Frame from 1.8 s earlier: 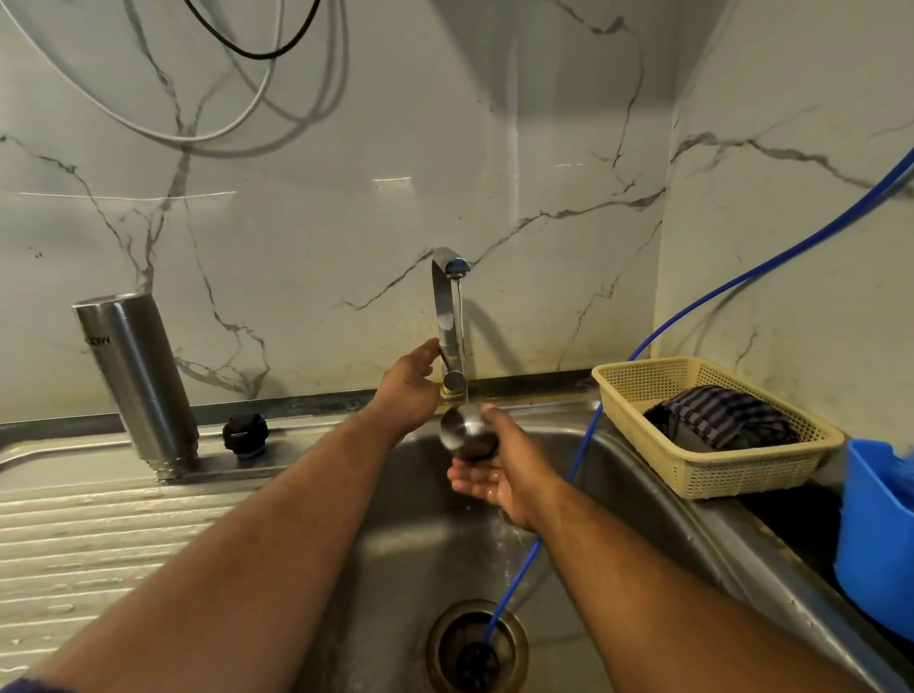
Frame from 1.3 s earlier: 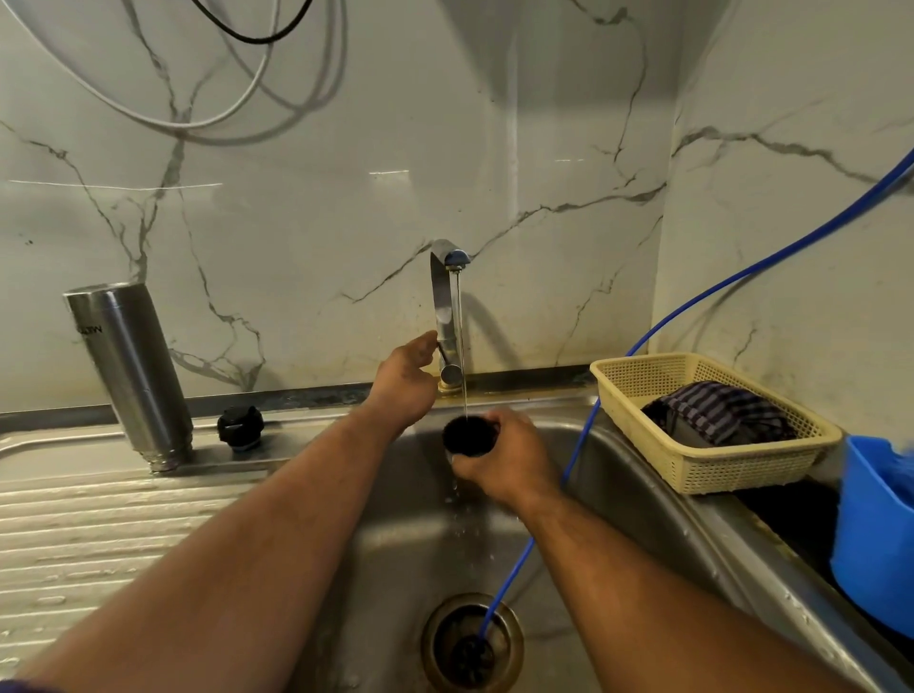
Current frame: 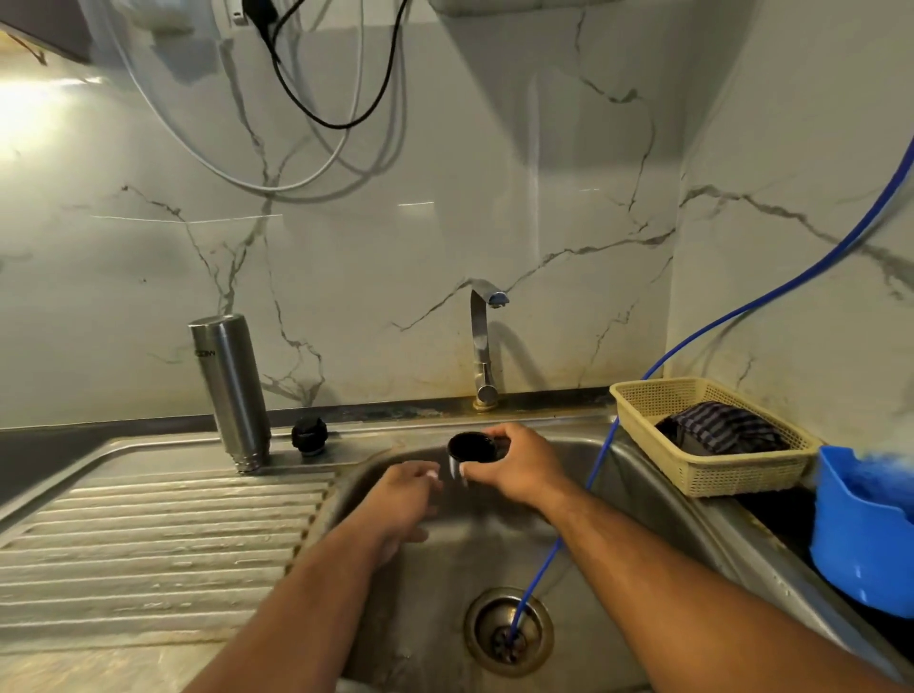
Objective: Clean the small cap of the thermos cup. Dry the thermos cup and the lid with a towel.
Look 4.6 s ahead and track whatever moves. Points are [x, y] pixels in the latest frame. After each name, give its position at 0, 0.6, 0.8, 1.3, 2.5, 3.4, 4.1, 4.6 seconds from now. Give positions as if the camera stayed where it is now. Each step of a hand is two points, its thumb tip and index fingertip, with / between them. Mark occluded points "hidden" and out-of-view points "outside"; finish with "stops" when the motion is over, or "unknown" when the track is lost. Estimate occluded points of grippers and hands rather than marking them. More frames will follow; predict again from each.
small steel thermos cap: [473, 451] [437, 458] [435, 449] [434, 492] [259, 472] stops
purple checked towel: [724, 429] [724, 429] [724, 429] [724, 429] [724, 429] [705, 434] [718, 329] [631, 350]
left hand: [436, 474]/[447, 469] [457, 472]/[432, 426] [452, 476]/[441, 434] [439, 512]/[428, 459] [347, 414]/[338, 390] [535, 500]/[523, 442] [532, 498]/[522, 440] [521, 431]/[498, 388]
right hand: [459, 469]/[485, 433] [462, 480]/[449, 476] [464, 444]/[454, 434] [461, 481]/[450, 463] [447, 436]/[446, 430] [670, 438]/[679, 395] [747, 249]/[740, 240] [559, 258]/[550, 241]

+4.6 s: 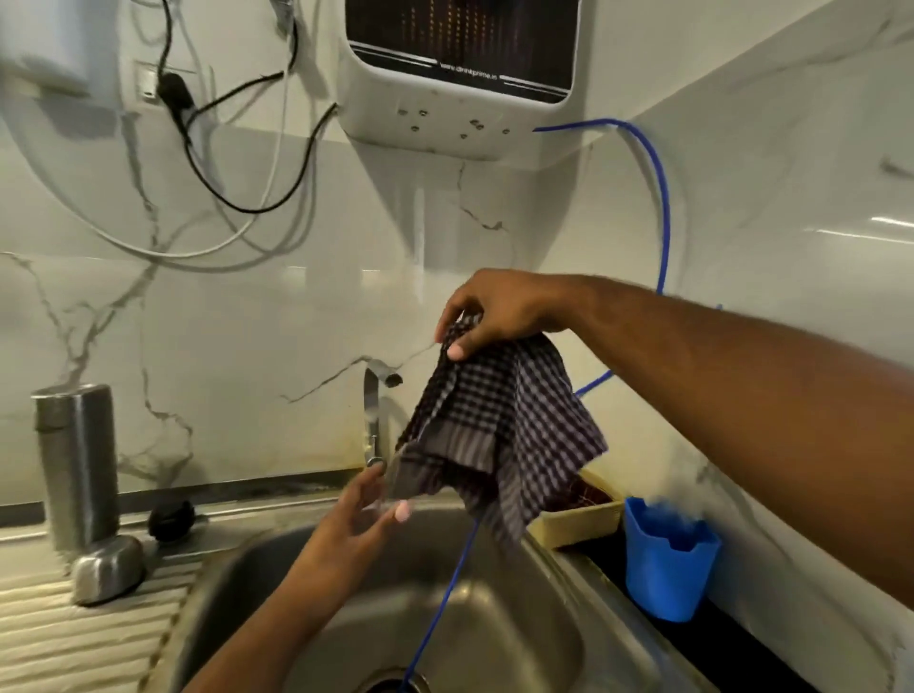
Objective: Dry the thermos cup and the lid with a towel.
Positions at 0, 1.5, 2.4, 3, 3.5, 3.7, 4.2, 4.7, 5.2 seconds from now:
steel thermos bottle: [77, 472] [77, 472] [77, 472] [77, 459] [86, 387] [196, 455] [299, 514] [323, 539] [336, 549]
purple checked towel: [500, 429] [341, 583] [374, 549] [351, 577] [342, 554] [361, 506] [431, 463] [358, 544] [352, 466]
left hand: [417, 498]/[394, 460] [303, 482]/[324, 489] [328, 511]/[333, 527] [129, 446]/outside [141, 361]/[81, 354] [172, 386]/[202, 422] [282, 464]/[331, 490] [312, 479]/[352, 505] [337, 486]/[375, 513]
right hand: [448, 355]/[441, 341] [297, 495]/[312, 484] [386, 500]/[361, 521] [372, 488]/[351, 510] [374, 476]/[353, 487] [376, 469]/[370, 463] [426, 409]/[424, 417] [369, 546]/[323, 522] [364, 486]/[344, 436]

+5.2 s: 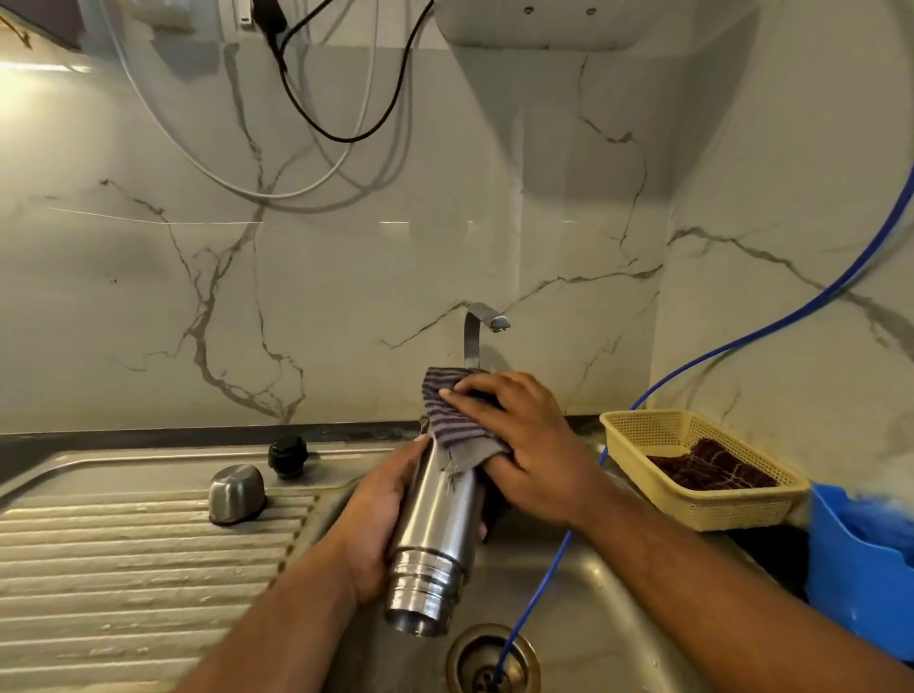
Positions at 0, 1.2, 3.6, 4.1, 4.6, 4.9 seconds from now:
steel thermos bottle: [440, 507] [418, 496] hidden hidden [464, 530] [403, 497]
purple checked towel: [457, 417] [406, 465] [483, 409] [475, 400] [483, 409] [379, 539]
left hand: [439, 438]/[481, 472] [392, 433]/[429, 455] unknown
right hand: [470, 441]/[446, 384] [428, 473]/[384, 451] [499, 405]/[477, 360] [491, 415]/[465, 377] [502, 404]/[468, 389] [409, 550]/[369, 531]

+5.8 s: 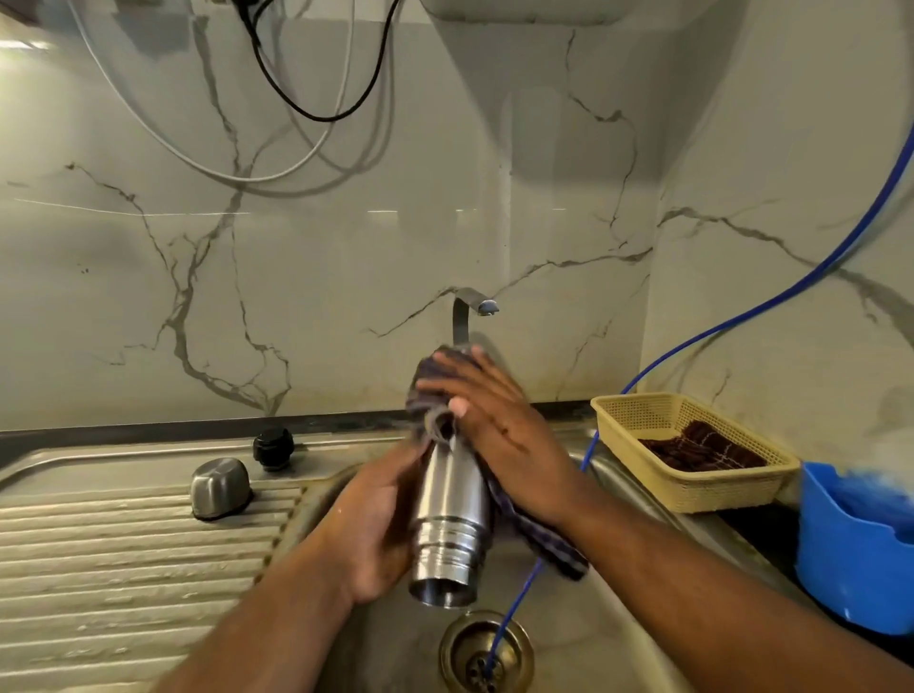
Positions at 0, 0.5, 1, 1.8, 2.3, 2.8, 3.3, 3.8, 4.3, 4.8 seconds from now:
steel thermos bottle: [453, 486] [444, 490] [420, 452] [422, 459] [377, 448] [409, 471] [428, 455] [419, 473] [352, 448] [400, 411]
purple checked towel: [446, 393] [435, 395] [425, 398] [421, 382] [366, 370] [430, 427] [483, 454] [515, 526] [465, 555] [479, 551]
left hand: [436, 424]/[456, 416] [422, 430]/[454, 443] [397, 411]/[440, 422] [393, 399]/[438, 420] [327, 377]/[399, 395] [366, 389]/[421, 414] [487, 487]/[435, 389] [449, 509]/[435, 455] [413, 460]/[407, 388] [372, 393]/[343, 372]
right hand: [458, 395]/[426, 375] [442, 405]/[407, 382] [422, 450]/[396, 396] [397, 350]/[386, 307] [367, 377]/[346, 341] [367, 359]/[349, 336] [399, 370]/[376, 340] [369, 427]/[372, 416] [422, 364]/[427, 380] [508, 393]/[488, 403]

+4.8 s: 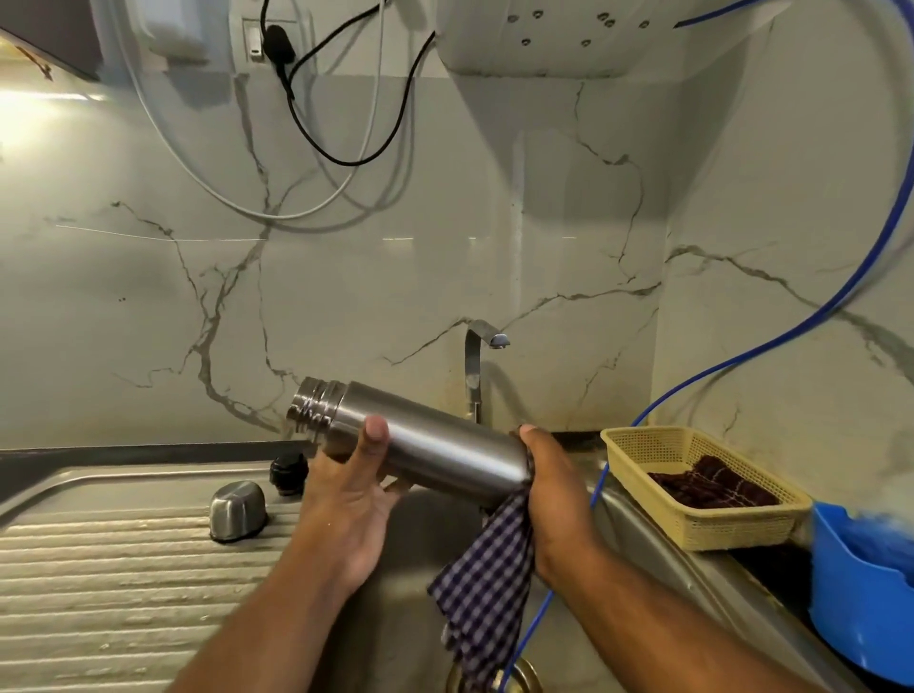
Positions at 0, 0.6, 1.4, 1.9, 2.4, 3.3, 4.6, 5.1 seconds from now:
steel thermos bottle: [414, 442] [413, 465] [470, 491] [502, 488] [506, 534] [507, 474] [459, 476] [429, 457]
purple checked towel: [488, 583] [523, 604] [511, 561] [542, 514] [578, 511] [574, 552] [464, 477] [554, 528]
left hand: [391, 426]/[361, 402] [464, 460]/[437, 431] [418, 425]/[475, 403] [528, 596]/[495, 529] [493, 659]/[491, 589] [475, 538]/[457, 433] [407, 417]/[420, 427] [321, 404]/[331, 427]
right hand: [518, 426]/[499, 435] [399, 569]/[436, 386] [444, 471]/[455, 437] [510, 405]/[514, 406] [549, 410]/[541, 410] [567, 424]/[565, 443] [432, 553]/[450, 417] [492, 486]/[504, 404]

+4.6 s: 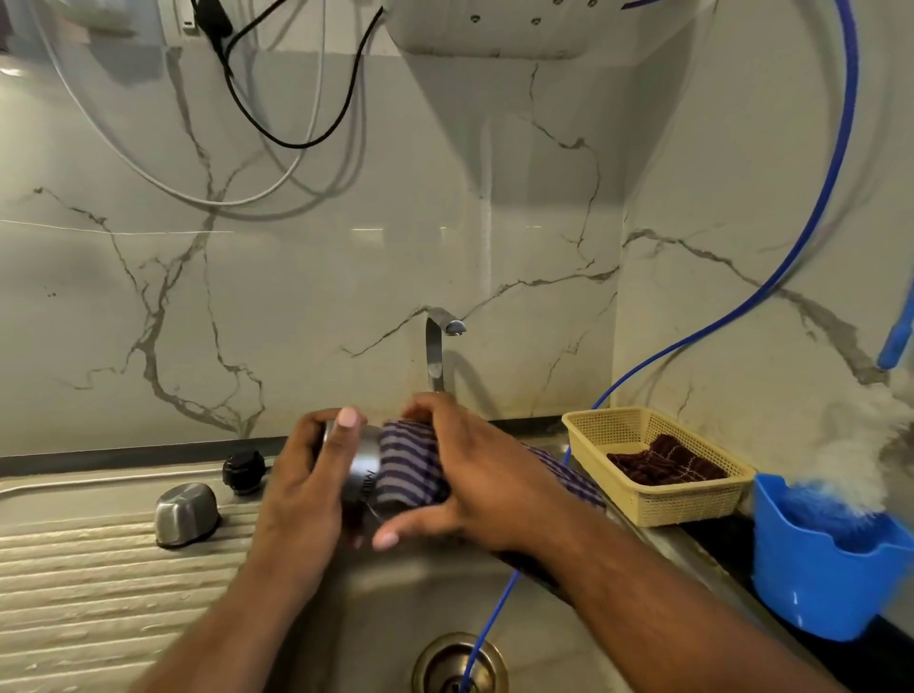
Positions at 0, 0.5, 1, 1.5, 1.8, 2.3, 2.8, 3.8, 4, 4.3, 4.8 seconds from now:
steel thermos bottle: [407, 466] [379, 448] [409, 450] [436, 472] [438, 522] [358, 441] [317, 451] [316, 416] [316, 413] [346, 443] [393, 425]
purple checked towel: [414, 466] [506, 513] [510, 544] [540, 574] [530, 495] [443, 575] [463, 551] [418, 576] [422, 544] [486, 591] [456, 597]
left hand: [347, 407]/[367, 418] [262, 397]/[275, 422] [305, 415]/[323, 406] [398, 490]/[369, 429] [461, 608]/[428, 501] [378, 418]/[409, 419] [295, 402]/[313, 411] [335, 384]/[306, 371] [376, 394]/[330, 373] [388, 423]/[363, 378] [467, 448]/[407, 399]
right hand: [379, 545]/[400, 406] [443, 474]/[457, 391] [498, 400]/[497, 435] [506, 444]/[500, 475] [488, 402]/[500, 439] [378, 431]/[374, 404] [374, 524]/[390, 404] [468, 405]/[405, 439] [425, 391]/[413, 406] [453, 387]/[400, 444] [483, 414]/[415, 454]

